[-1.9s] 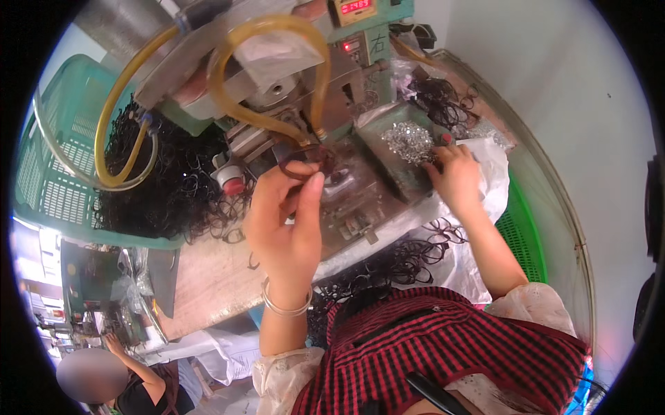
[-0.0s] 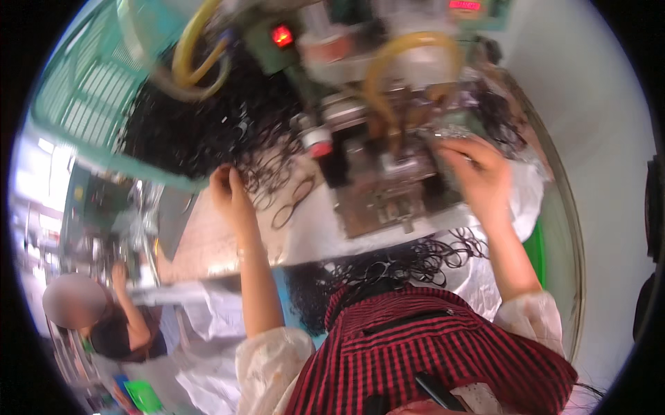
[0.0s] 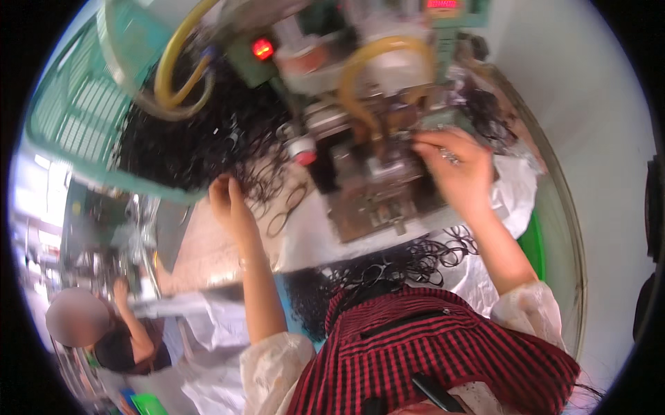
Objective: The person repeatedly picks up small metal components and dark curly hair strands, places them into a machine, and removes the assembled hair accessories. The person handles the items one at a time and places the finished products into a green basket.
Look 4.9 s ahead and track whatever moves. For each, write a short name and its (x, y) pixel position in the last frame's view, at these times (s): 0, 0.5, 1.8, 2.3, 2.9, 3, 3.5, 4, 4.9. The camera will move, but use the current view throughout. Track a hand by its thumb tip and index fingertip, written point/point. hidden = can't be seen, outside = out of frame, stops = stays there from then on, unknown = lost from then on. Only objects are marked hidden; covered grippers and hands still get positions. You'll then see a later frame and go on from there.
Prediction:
dark eyeglass frame: (393, 127) (379, 162) hidden hidden hidden hidden hidden hidden hidden
dark eyeglass frame: (231, 181) (247, 148) (422, 111) (422, 111) (375, 124) (375, 128) hidden hidden hidden
dark eyeglass frame: hidden hidden (243, 196) (228, 190) (265, 185) (263, 183) (284, 191) (379, 143) (396, 126)
left hand: (234, 181)/(232, 176) (253, 153)/(244, 142) (215, 199)/(209, 193) (228, 199)/(224, 187) (266, 198)/(264, 193) (267, 191)/(266, 189) (284, 188)/(271, 172) (389, 145)/(380, 134) (254, 181)/(260, 176)
right hand: (436, 149)/(433, 138) (390, 156)/(397, 122) (463, 134)/(460, 124) (479, 164)/(480, 158) (404, 151)/(404, 127) (403, 151)/(404, 124) (419, 161)/(411, 125) (463, 134)/(465, 129) (460, 145)/(459, 137)

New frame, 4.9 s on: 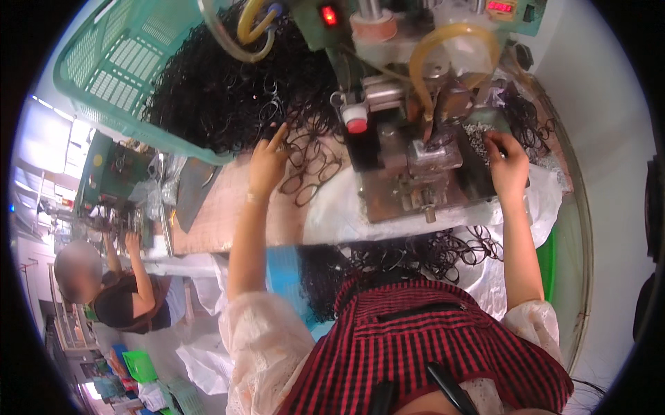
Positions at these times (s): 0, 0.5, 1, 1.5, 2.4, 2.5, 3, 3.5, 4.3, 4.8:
dark eyeglass frame: hidden (263, 156) (267, 139) (406, 137) (435, 114) (435, 114) (435, 114) (439, 113) hidden hidden
dark eyeglass frame: (317, 182) (317, 182) (317, 182) (317, 182) (317, 182) (308, 182) (290, 180) (288, 147) (410, 112) (450, 111)
left hand: (284, 155)/(290, 150) (260, 154)/(256, 154) (263, 144)/(261, 139) (407, 145)/(399, 137) (311, 172)/(309, 166) (323, 182)/(322, 176) (296, 182)/(295, 176) (300, 153)/(295, 150) (426, 133)/(418, 114) (381, 157)/(377, 140)
right hand: (493, 144)/(492, 137) (466, 148)/(467, 132) (432, 140)/(438, 109) (489, 152)/(493, 140) (494, 142)/(493, 136) (486, 139)/(485, 133) (526, 191)/(526, 182) (438, 141)/(445, 113) (484, 139)/(487, 133) (492, 135)/(494, 132)

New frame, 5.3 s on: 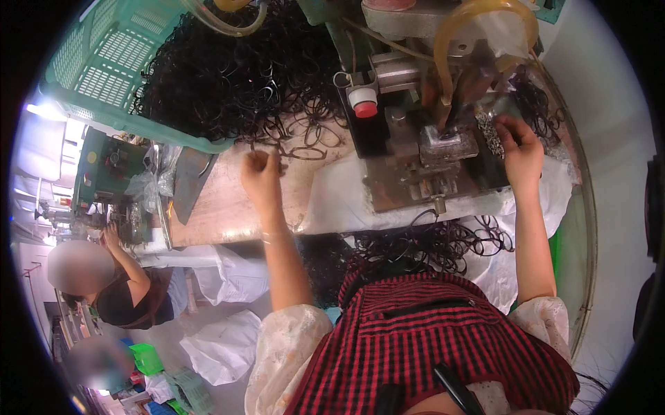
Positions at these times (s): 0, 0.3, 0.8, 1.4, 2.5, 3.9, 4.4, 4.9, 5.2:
dark eyeglass frame: (465, 95) (465, 95) (425, 94) hidden hidden hidden hidden hidden hidden
dark eyeglass frame: (299, 153) (302, 158) (275, 142) (349, 131) (327, 84) (305, 86) (307, 155) (405, 91) (407, 84)
left hand: (275, 150)/(270, 157) (291, 130)/(292, 127) (275, 146)/(276, 143) (232, 156)/(224, 140) (324, 92)/(302, 83) (322, 81)/(306, 79) (318, 156)/(306, 144) (441, 114)/(437, 101) (446, 114)/(441, 99)
right hand: (498, 127)/(499, 118) (519, 152)/(518, 143) (450, 127)/(457, 96) (452, 120)/(450, 97) (501, 120)/(504, 118) (441, 127)/(447, 98) (456, 152)/(470, 140) (512, 118)/(514, 113) (486, 111)/(487, 98)

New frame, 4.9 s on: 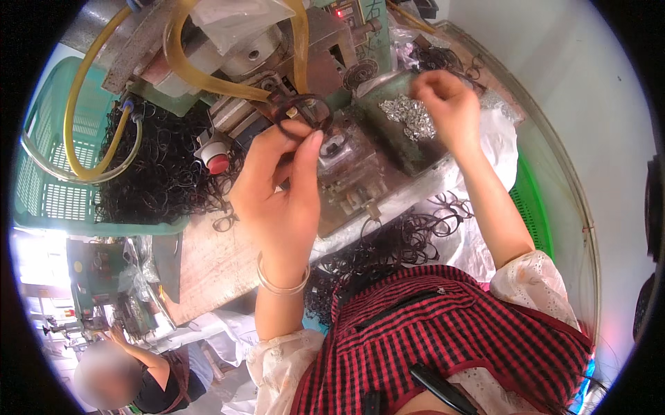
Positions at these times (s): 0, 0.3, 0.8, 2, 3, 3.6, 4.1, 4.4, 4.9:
dark eyeglass frame: (303, 119) (305, 111) (356, 103) (307, 118) hidden hidden hidden hidden hidden
dark eyeglass frame: hidden hidden hidden (207, 199) (306, 120) (328, 104) (328, 104) (316, 119) hidden
dark eyeglass frame: hidden hidden hidden hidden hidden (215, 213) (212, 234) (196, 233) (180, 198)
left hand: (309, 141)/(300, 131) (316, 137)/(304, 127) (199, 223)/(195, 225) (206, 207)/(204, 208) (322, 142)/(305, 133) (206, 205)/(207, 208) (211, 228)/(207, 227) (197, 241)/(196, 250) (163, 170)/(158, 164)
right hand: (414, 96)/(414, 89) (393, 99)/(389, 86) (413, 103)/(409, 93) (336, 140)/(332, 104) (409, 108)/(399, 97) (402, 96)/(403, 87) (428, 124)/(421, 115) (347, 136)/(345, 106) (351, 149)/(338, 113)

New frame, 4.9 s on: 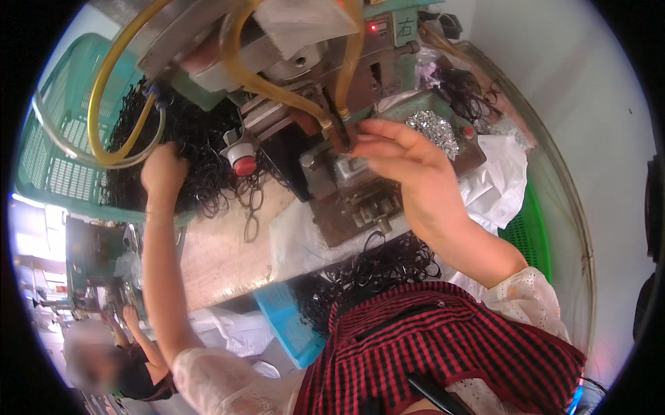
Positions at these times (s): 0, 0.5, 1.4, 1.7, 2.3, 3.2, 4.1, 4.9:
dark eyeglass frame: (190, 189) (180, 145) (318, 158) (341, 123) (353, 126) (353, 126) hidden hidden
dark eyeglass frame: hidden hidden hidden hidden (205, 213) (221, 215) (270, 216) (342, 127)
left hand: (176, 159)/(172, 152) (189, 166)/(175, 153) (328, 173)/(318, 163) (343, 147)/(328, 135) (224, 231)/(217, 226) (224, 210)/(214, 202) (257, 225)/(243, 213) (286, 210)/(275, 198)
right hand: (376, 164)/(365, 126) (459, 158)/(459, 141) (430, 127)/(432, 122) (439, 125)/(439, 120) (452, 135)/(453, 127) (407, 150)/(401, 135) (453, 164)/(454, 145) (432, 123)/(428, 114)

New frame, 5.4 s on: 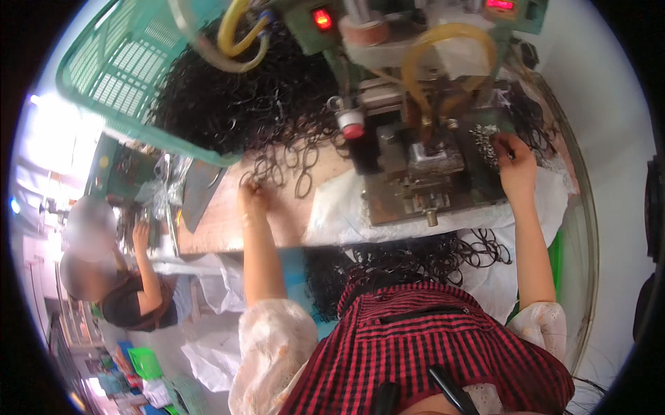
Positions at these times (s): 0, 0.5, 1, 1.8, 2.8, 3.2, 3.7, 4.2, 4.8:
dark eyeglass frame: (442, 114) (442, 114) (424, 116) hidden hidden hidden hidden hidden hidden
dark eyeglass frame: (256, 176) (259, 157) (250, 168) (420, 115) (450, 121) (415, 117) (392, 144) hidden hidden
dark eyeglass frame: (306, 172) (306, 172) (306, 172) hidden (295, 200) (275, 170) (244, 137) (360, 143) (424, 118)
left hand: (246, 176)/(249, 179) (272, 161)/(255, 157) (246, 157)/(242, 155) (436, 134)/(428, 121) (289, 180)/(286, 185) (279, 165)/(285, 167) (241, 142)/(237, 138) (393, 150)/(381, 137) (430, 142)/(424, 123)
right hand: (503, 146)/(502, 140) (468, 151)/(471, 130) (433, 146)/(441, 113) (501, 141)/(504, 135) (529, 179)/(530, 170) (452, 139)/(455, 116) (432, 147)/(442, 111) (492, 150)/(495, 143) (488, 136)/(490, 131)

